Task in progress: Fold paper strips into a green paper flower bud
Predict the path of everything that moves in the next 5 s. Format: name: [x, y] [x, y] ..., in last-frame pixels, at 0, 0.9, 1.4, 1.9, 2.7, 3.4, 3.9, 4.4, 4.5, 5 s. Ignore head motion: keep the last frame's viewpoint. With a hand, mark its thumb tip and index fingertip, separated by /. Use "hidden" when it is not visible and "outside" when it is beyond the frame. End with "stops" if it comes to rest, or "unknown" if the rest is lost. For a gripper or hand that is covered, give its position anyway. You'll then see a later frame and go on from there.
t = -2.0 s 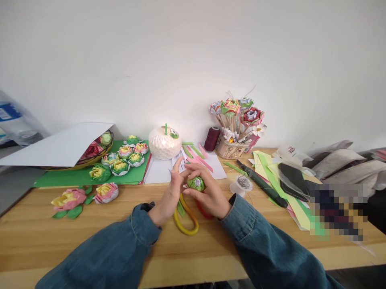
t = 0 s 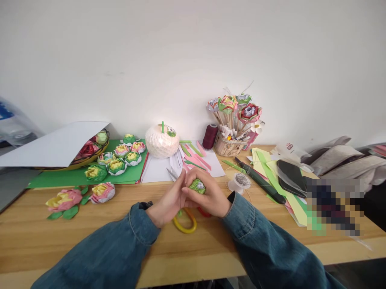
green paper flower bud: [197, 187] [193, 182] [189, 176] [194, 176] [189, 177] [182, 170] [184, 171] [185, 174] stops
left hand: [187, 171]/[201, 178] [186, 168]/[199, 170] [179, 163]/[198, 163] [184, 166]/[202, 166] [182, 165]/[193, 163] [177, 161]/[183, 160] [184, 167]/[187, 166] [185, 170]/[188, 169] [185, 171]/[190, 171] [186, 172]/[192, 174]
right hand: [183, 189]/[188, 190] [184, 192]/[185, 172] [185, 190]/[185, 163] [190, 185]/[192, 167] [185, 189]/[187, 162] [191, 176]/[192, 179] [190, 175]/[189, 179] [193, 176]/[192, 175] [193, 176]/[192, 176] [193, 176]/[191, 179]

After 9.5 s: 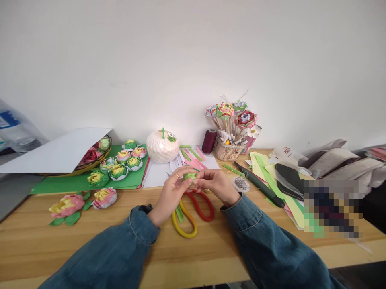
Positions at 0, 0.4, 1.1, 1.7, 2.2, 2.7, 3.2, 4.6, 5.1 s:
left hand: [192, 178]/[196, 173] [190, 177]/[193, 170] [190, 175]/[190, 170] [191, 178]/[192, 173] [191, 178]/[191, 175] [191, 177]/[190, 174] [190, 178]/[189, 175] [180, 169]/[190, 164] [194, 182]/[187, 158]
right hand: [193, 184]/[196, 183] [194, 179]/[193, 181] [195, 176]/[193, 180] [192, 181]/[193, 183] [189, 183]/[195, 185] [192, 177]/[192, 182] [191, 178]/[190, 178] [194, 182]/[194, 173] [195, 180]/[196, 175]

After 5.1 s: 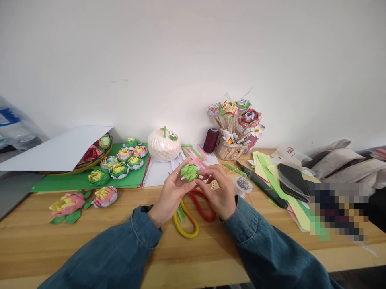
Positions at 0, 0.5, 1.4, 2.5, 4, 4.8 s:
left hand: [196, 181]/[188, 157] [194, 179]/[188, 158] [193, 176]/[188, 160] [191, 175]/[187, 164] stops
right hand: [197, 180]/[198, 175] [196, 177]/[201, 180] [197, 179]/[196, 179] [198, 174]/[196, 179] [195, 181]/[198, 183] [192, 182]/[197, 183]

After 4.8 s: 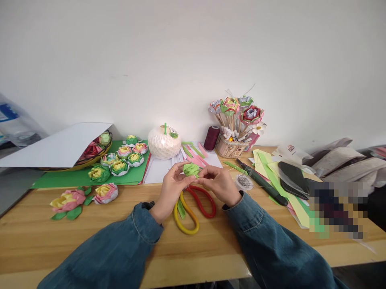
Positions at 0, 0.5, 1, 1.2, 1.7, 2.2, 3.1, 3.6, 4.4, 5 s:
green paper flower bud: [191, 169] [188, 168] [189, 169] [190, 169] [193, 170] [194, 170] [189, 175] [187, 176] [189, 167] [191, 168]
left hand: [195, 175]/[189, 164] [193, 173]/[186, 164] [191, 173]/[186, 164] [192, 174]/[186, 165] [197, 179]/[189, 166] [194, 176]/[190, 167] [178, 164]/[195, 159] [177, 164]/[193, 159] [193, 174]/[188, 155] [195, 177]/[188, 155]
right hand: [193, 179]/[198, 180] [200, 174]/[196, 168] [200, 176]/[194, 168] [200, 179]/[194, 173] [202, 176]/[197, 174] [199, 185]/[193, 182] [193, 187]/[192, 181] [191, 191]/[188, 187] [200, 175]/[195, 167] [197, 174]/[198, 175]

